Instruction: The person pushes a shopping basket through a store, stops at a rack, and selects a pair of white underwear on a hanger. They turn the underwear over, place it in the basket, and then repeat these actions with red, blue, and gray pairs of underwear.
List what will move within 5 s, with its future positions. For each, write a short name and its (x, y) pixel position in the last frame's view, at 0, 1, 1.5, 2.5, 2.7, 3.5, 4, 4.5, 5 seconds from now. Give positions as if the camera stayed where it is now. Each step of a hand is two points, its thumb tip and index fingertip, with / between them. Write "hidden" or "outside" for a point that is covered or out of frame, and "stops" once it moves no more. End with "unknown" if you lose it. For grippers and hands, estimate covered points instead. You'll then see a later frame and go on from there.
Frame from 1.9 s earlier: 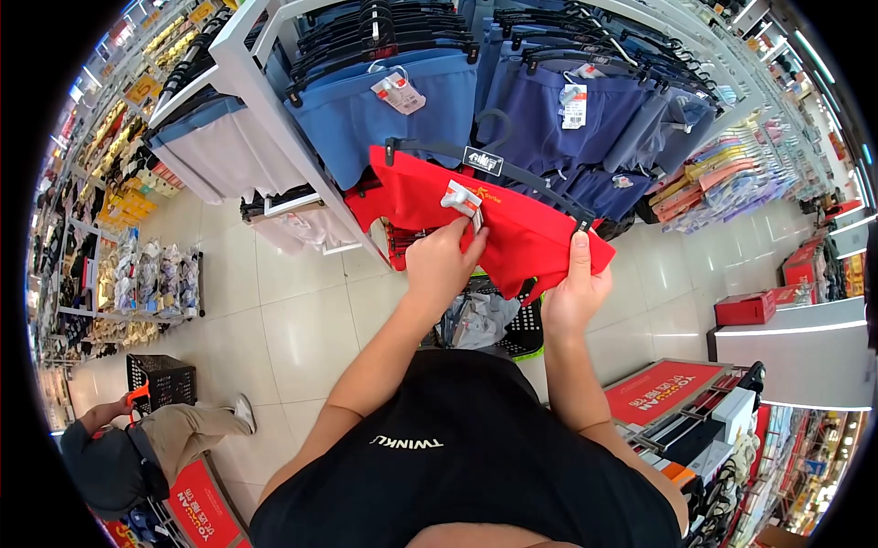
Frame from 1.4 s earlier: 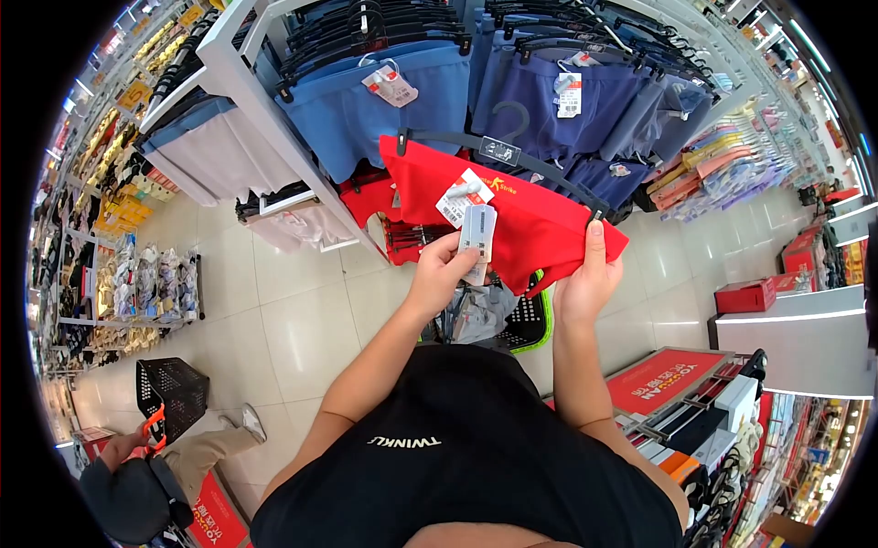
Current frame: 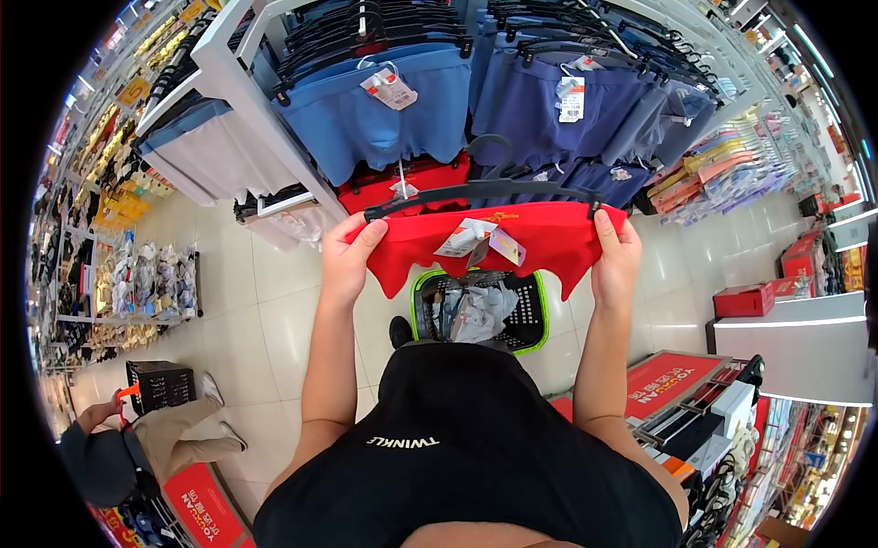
red underwear on hanger: (491, 242) (490, 275) (478, 272) (484, 265) (481, 259) (504, 258) (518, 256) (517, 266) (466, 274)
left hand: (383, 223)/(391, 217) (400, 228)/(377, 191) (390, 223)/(396, 216) (528, 298)/(518, 279) (551, 311)/(552, 287) (387, 232)/(374, 190) (402, 280)/(411, 266) (379, 258)/(410, 245) (369, 239)/(383, 236)
right hand: (606, 215)/(596, 208) (580, 287)/(565, 261) (562, 261)/(566, 258) unknown

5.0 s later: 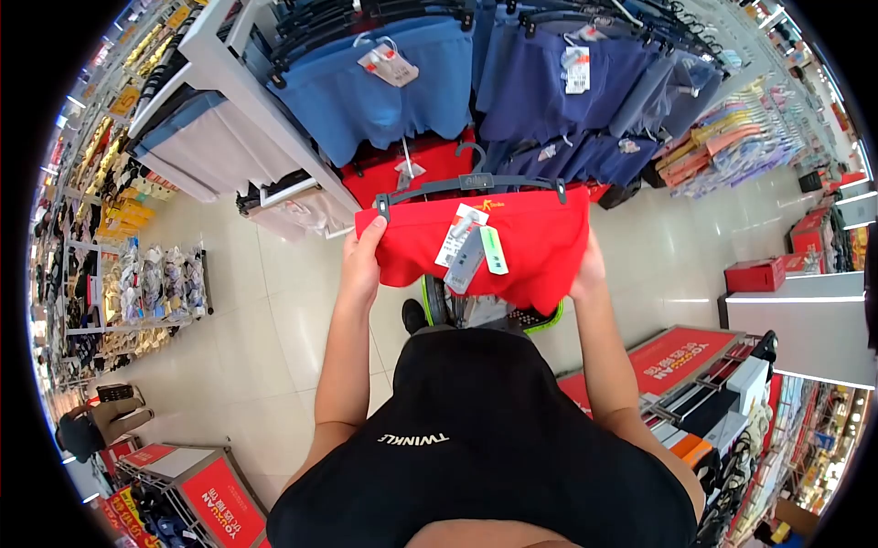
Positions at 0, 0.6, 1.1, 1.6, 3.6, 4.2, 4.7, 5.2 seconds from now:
red underwear on hanger: (480, 249) (544, 310) (515, 288) stops
left hand: (376, 219)/(391, 215) (503, 325)/(502, 325) (458, 323)/(452, 329) (417, 358)/(417, 359) unknown
right hand: (574, 222)/(545, 206) (594, 274)/(592, 268) (576, 262)/(588, 250) (559, 358)/(559, 360) unknown

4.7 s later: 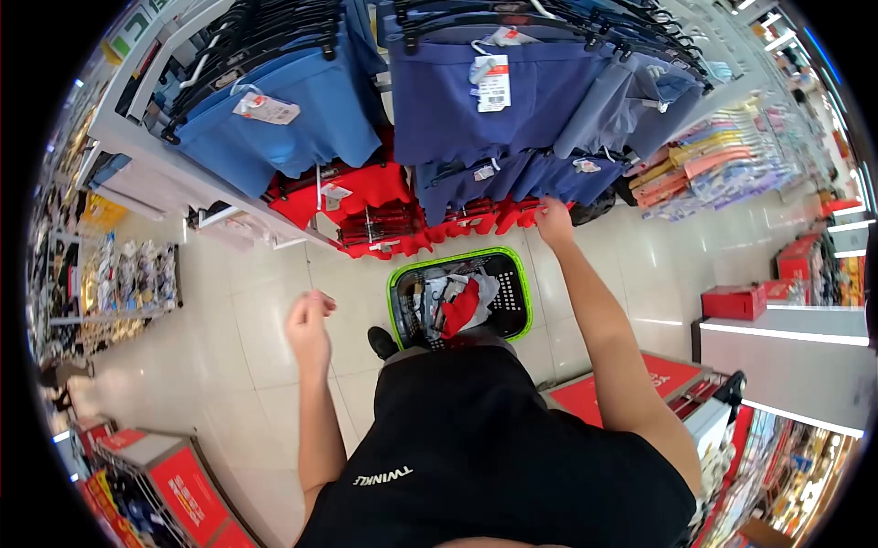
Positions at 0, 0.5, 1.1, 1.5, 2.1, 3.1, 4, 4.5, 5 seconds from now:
navy underwear on hanger: (471, 184) (464, 187) (479, 201) (490, 252) (481, 272) (458, 193) (464, 202) (469, 207) (473, 215)
left hand: (313, 297)/(325, 315) (396, 379)/(397, 380) (384, 368)/(386, 371) (409, 298)/(410, 293) (425, 264)/(419, 253) (323, 174)/(347, 161) unknown
right hand: (539, 213)/(542, 202) (519, 170)/(522, 158) (534, 190)/(534, 184) (543, 238)/(542, 232) (564, 249)/(560, 239) (545, 234)/(563, 194) (535, 241)/(519, 226) (551, 230)/(536, 223) (553, 236)/(545, 232)

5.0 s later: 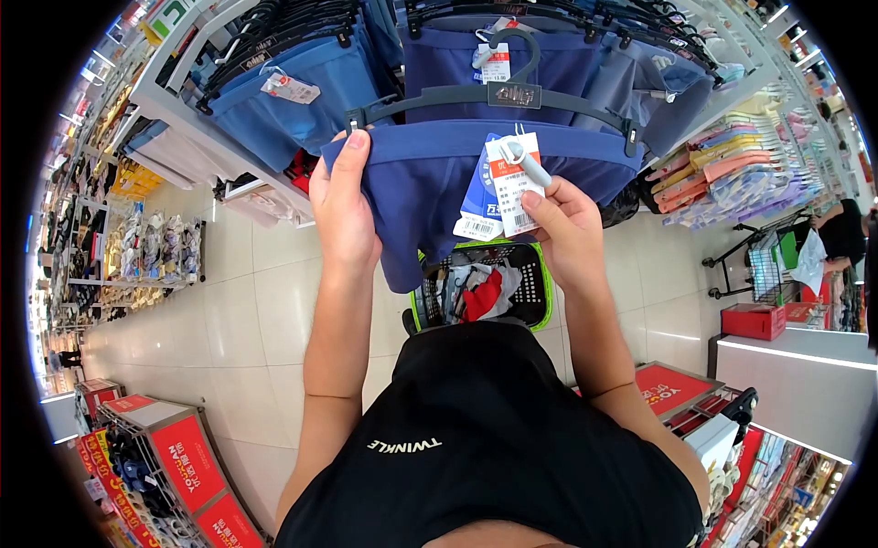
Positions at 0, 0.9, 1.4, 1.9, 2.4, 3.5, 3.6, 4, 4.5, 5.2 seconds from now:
navy underwear on hanger: (466, 185) (463, 188) (460, 191) (462, 195) (470, 199) (474, 207) (475, 208) (461, 228) (450, 261) (513, 307)
left hand: (352, 135)/(369, 131) (353, 147)/(370, 139) (344, 155)/(366, 145) (347, 157)/(365, 150) (356, 156)/(380, 147) (368, 154)/(397, 149) (369, 154)/(398, 150) (361, 184)/(387, 178) (385, 222)/(397, 219) (478, 314)/(471, 307)
right hand: (529, 194)/(523, 192) (540, 201)/(523, 206) (537, 206)/(520, 206) (546, 220)/(512, 219) (534, 242)/(501, 245) (554, 206)/(475, 200) (558, 211)/(475, 200) (569, 247)/(552, 230) (547, 239)/(548, 223) (570, 265)/(573, 253)

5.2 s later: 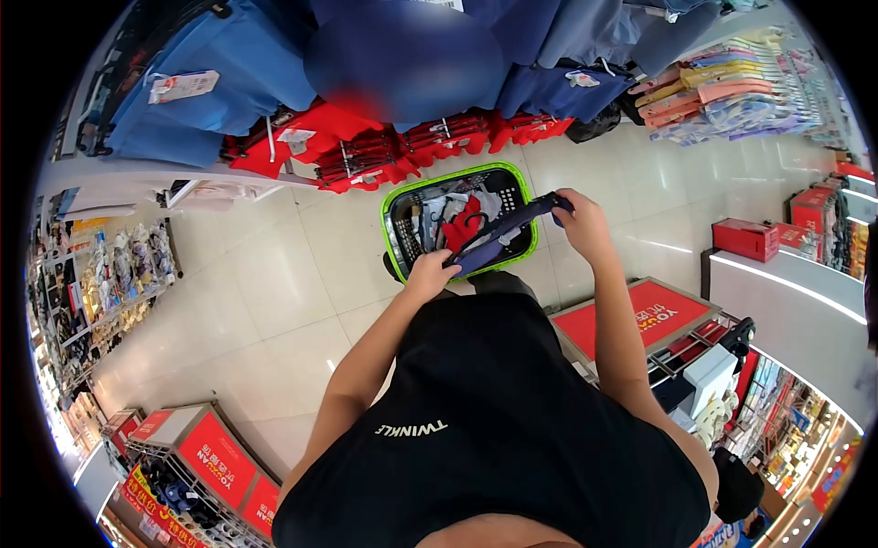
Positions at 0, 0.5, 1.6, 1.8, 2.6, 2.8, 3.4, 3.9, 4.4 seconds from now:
navy underwear on hanger: (497, 240) (456, 224) stops
light blue underwear on hanger: (437, 99) (437, 99) (437, 99) (437, 99) (437, 99) (437, 99) (437, 99) (438, 93) (462, 112)
left hand: (458, 269)/(450, 262) (421, 289)/(416, 290) (348, 293)/(350, 296) (356, 297)/(358, 300) (357, 297)/(355, 304) (360, 293)/(355, 304) (415, 308)/(418, 313) (460, 358)/(460, 364) (420, 331)/(419, 333)
right hand: (558, 210)/(560, 195) (543, 211)/(544, 203) (495, 283)/(495, 286) (503, 284)/(503, 285) (503, 296)/(502, 296) (509, 290)/(508, 289) (523, 113)/(524, 107) (496, 68)/(509, 60) (509, 110)/(511, 109)

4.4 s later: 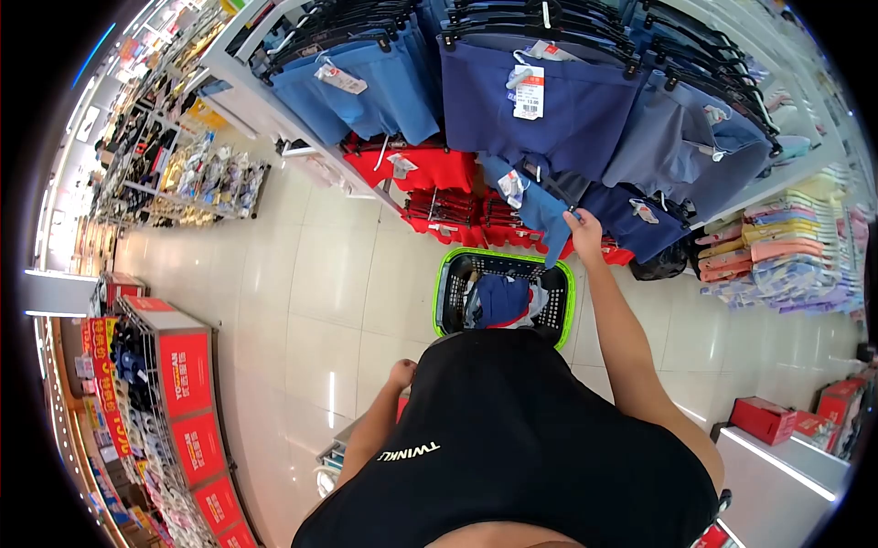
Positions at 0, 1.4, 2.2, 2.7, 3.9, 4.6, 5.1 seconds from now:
light blue underwear on hanger: (531, 203) (482, 265) (496, 227) hidden (517, 236) (512, 234) (524, 231)
left hand: (417, 365)/(416, 368) (372, 202)/(391, 207) (334, 162)/(358, 154) unknown
right hand: (566, 213)/(569, 214) (605, 262)/(602, 249) unknown

